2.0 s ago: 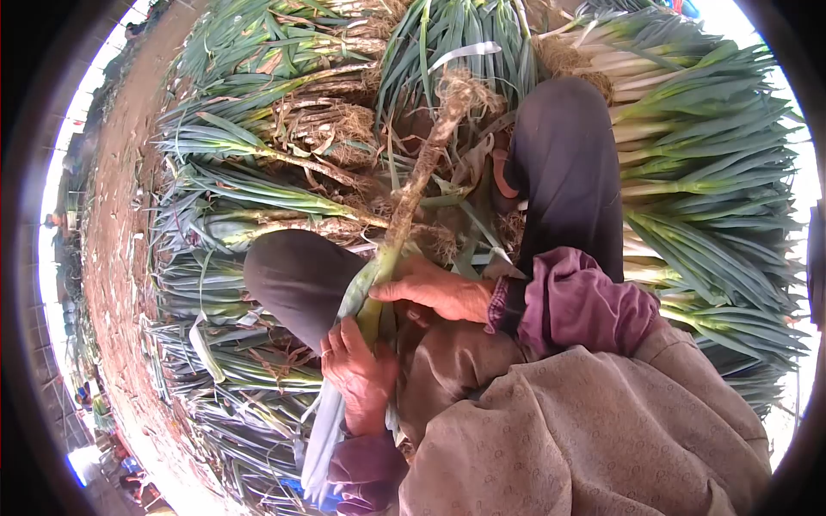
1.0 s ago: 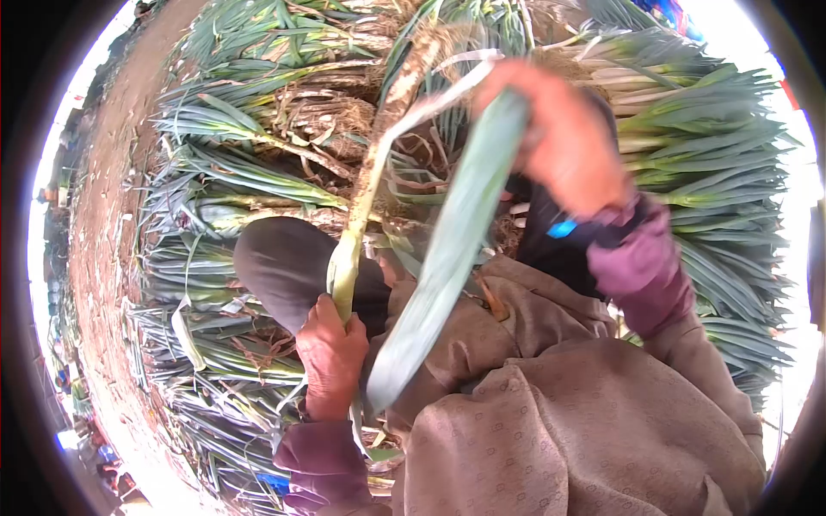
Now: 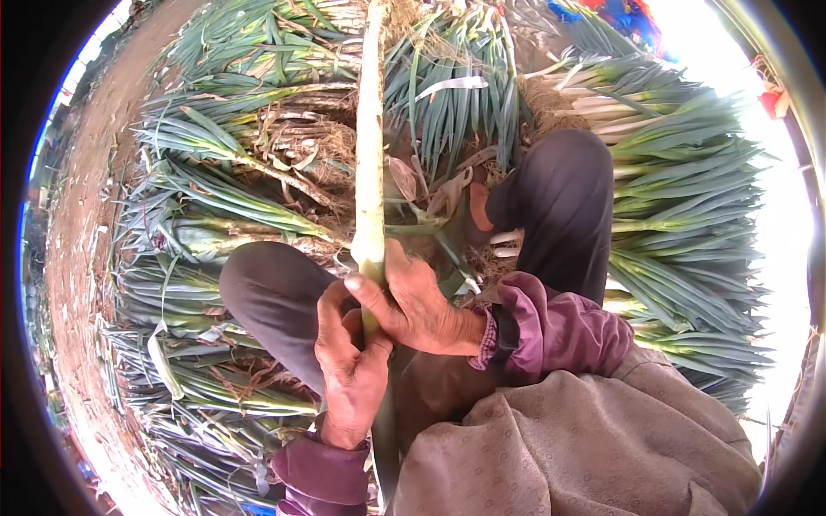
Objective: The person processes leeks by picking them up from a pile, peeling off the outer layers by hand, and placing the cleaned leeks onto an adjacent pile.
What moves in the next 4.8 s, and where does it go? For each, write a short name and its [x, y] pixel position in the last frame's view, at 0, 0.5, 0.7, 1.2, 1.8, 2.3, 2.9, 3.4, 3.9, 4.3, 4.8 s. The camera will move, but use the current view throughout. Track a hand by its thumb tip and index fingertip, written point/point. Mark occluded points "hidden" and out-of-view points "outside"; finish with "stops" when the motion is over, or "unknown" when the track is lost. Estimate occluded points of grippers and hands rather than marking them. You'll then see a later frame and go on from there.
leek: [370, 258] [363, 265] [357, 281] [384, 346] [373, 392] [322, 378] [293, 390] [326, 314] [795, 236] [763, 252] [683, 212]
left hand: [383, 322]/[353, 281] [377, 332]/[356, 269] [353, 336]/[352, 271] [387, 418]/[390, 379] [362, 446]/[357, 433] [328, 426]/[310, 418] [261, 426]/[249, 405] [280, 336]/[261, 300] [754, 340]/[792, 321] [563, 179]/[584, 139] [482, 145]/[508, 122]
right hand: [349, 284]/[376, 261] [362, 265]/[368, 258] [374, 258]/[380, 253] [445, 120]/[429, 116] [490, 61]/[484, 63] [472, 158]/[459, 121] [452, 172]/[458, 160] [427, 269]/[423, 160] unknown

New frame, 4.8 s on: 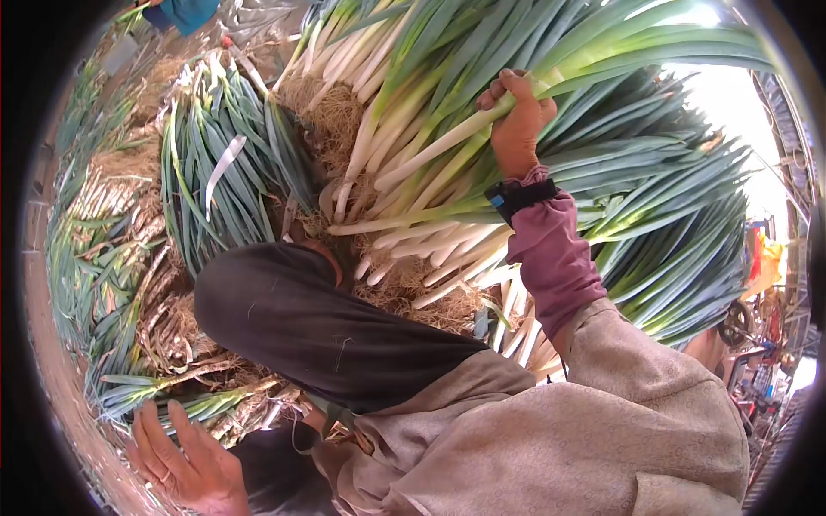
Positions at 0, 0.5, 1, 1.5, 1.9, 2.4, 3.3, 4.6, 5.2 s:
leek: [497, 110] [449, 163] hidden hidden hidden hidden hidden hidden hidden
leek: [232, 397] [232, 397] [237, 397] [197, 411] [212, 415] [201, 498] [226, 498] [319, 494] [350, 508]
left hand: [181, 426]/[165, 404] [239, 380]/[236, 373] [277, 379]/[274, 373] [214, 401]/[204, 398] [231, 425]/[200, 422] outside outside outside outside
right hand: [509, 74]/[508, 75] [432, 136]/[439, 146] [308, 238]/[310, 233] [230, 436]/[234, 416] [227, 432]/[226, 410] [208, 439]/[199, 464] [267, 505]/[246, 479] [133, 339]/[147, 348] [145, 313]/[154, 294]

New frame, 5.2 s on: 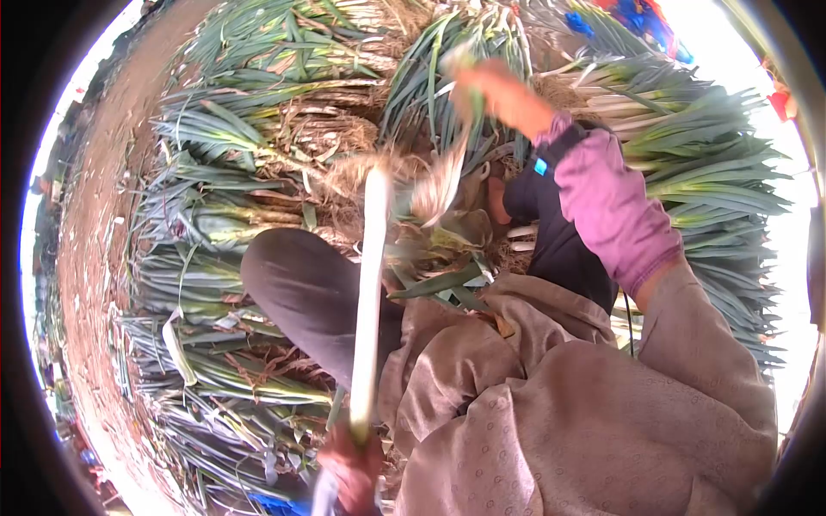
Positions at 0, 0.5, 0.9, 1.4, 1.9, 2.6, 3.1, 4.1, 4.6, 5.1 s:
leek: [363, 387] [369, 303] [437, 257] [449, 283] [428, 283] [418, 312] [421, 316] [368, 337] [609, 323] [790, 274]
left hand: [364, 436]/[357, 426] [331, 331]/[321, 322] [402, 307]/[392, 311] [417, 316]/[408, 308] [424, 314]/[407, 305] [406, 353]/[391, 348] [405, 371]/[389, 356] [354, 380]/[342, 370] unknown
right hand: [451, 73]/[458, 76] [419, 301]/[422, 285] [409, 275]/[406, 251] [434, 187]/[461, 198] [438, 276]/[451, 297] [455, 155]/[458, 189] [445, 162]/[447, 196] [495, 191]/[504, 192] unknown

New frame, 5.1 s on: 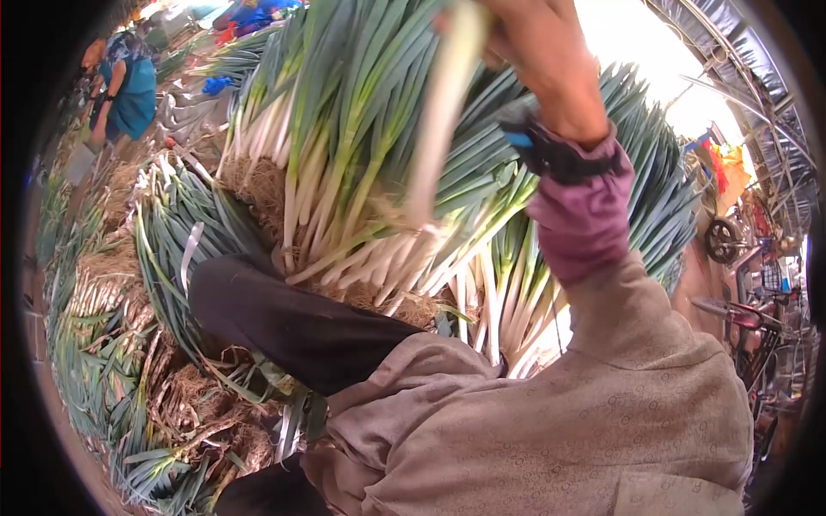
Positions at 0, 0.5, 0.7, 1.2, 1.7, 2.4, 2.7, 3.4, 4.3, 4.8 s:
leek: [461, 45] [506, 228] [496, 244] hidden hidden hidden hidden hidden hidden hidden
leek: [178, 454] [178, 454] [178, 454] [178, 454] [178, 454] [178, 444] [170, 432] [178, 436] [195, 475] outside
left hand: outside/[184, 515] [204, 413]/[185, 400] [199, 425]/[185, 408] [317, 408]/[315, 409] [301, 400]/[302, 408] [210, 417]/[215, 419] [213, 402]/[219, 401] [248, 447]/[241, 439] outside outside
right hand: outside/[457, 19] [489, 236]/[489, 238] [476, 244]/[477, 251] [283, 320]/[274, 312] [266, 311]/[266, 303] [256, 317]/[259, 308] [249, 320]/[249, 314] [221, 429]/[205, 418] outside/[230, 506] [261, 502]/[264, 484]

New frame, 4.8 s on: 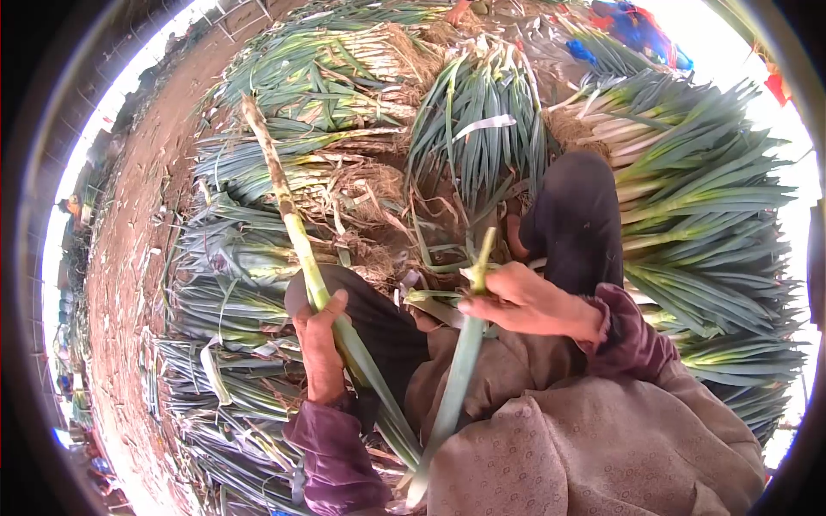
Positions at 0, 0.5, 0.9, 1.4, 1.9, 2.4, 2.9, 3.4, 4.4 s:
leek: [310, 268] [399, 276] [413, 283] [425, 298] [442, 288] [447, 269] [394, 279] [425, 268] [457, 281]
left hand: [338, 295]/[333, 292] [424, 357]/[423, 343] [443, 356]/[445, 350] [443, 359]/[449, 348] [454, 336]/[458, 322] [446, 313]/[436, 306] [395, 307]/[381, 309] [420, 321]/[419, 318] [432, 320]/[432, 307]
right hand: [464, 312]/[475, 305] [406, 273]/[423, 267] [421, 253]/[436, 256] [448, 247]/[462, 238] [454, 288]/[439, 279] [438, 291]/[449, 288] [510, 256]/[517, 270] [443, 296]/[438, 256] [467, 288]/[476, 275]

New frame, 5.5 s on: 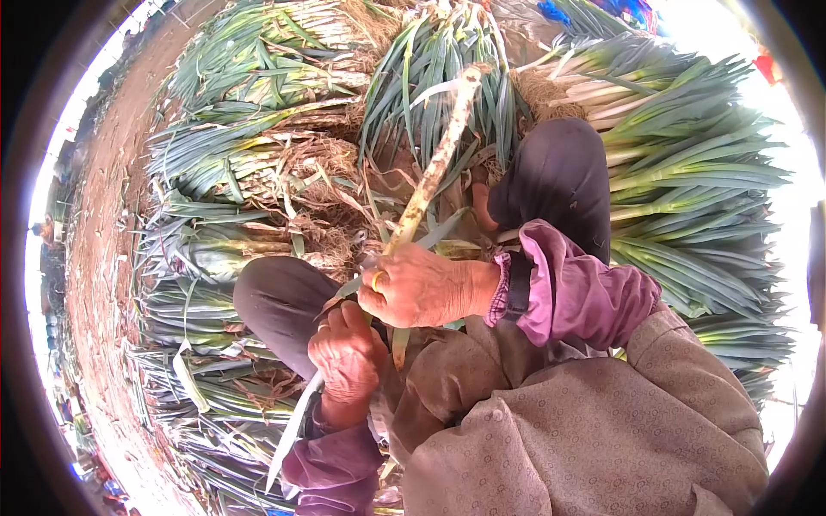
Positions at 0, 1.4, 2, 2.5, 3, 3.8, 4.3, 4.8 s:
leek: [381, 277] [334, 369] [355, 338] [390, 384] [338, 360] [330, 391] hidden hidden
left hand: [356, 323]/[356, 309] [353, 421]/[342, 421] [392, 386]/[386, 385] [389, 446]/[380, 441] [354, 402]/[345, 402] [315, 431]/[309, 431] unknown
right hand: [387, 302]/[383, 290] [440, 63]/[439, 61] [373, 288]/[385, 286] [491, 49]/[485, 52] [352, 291]/[407, 284] [598, 19]/[587, 26] unknown

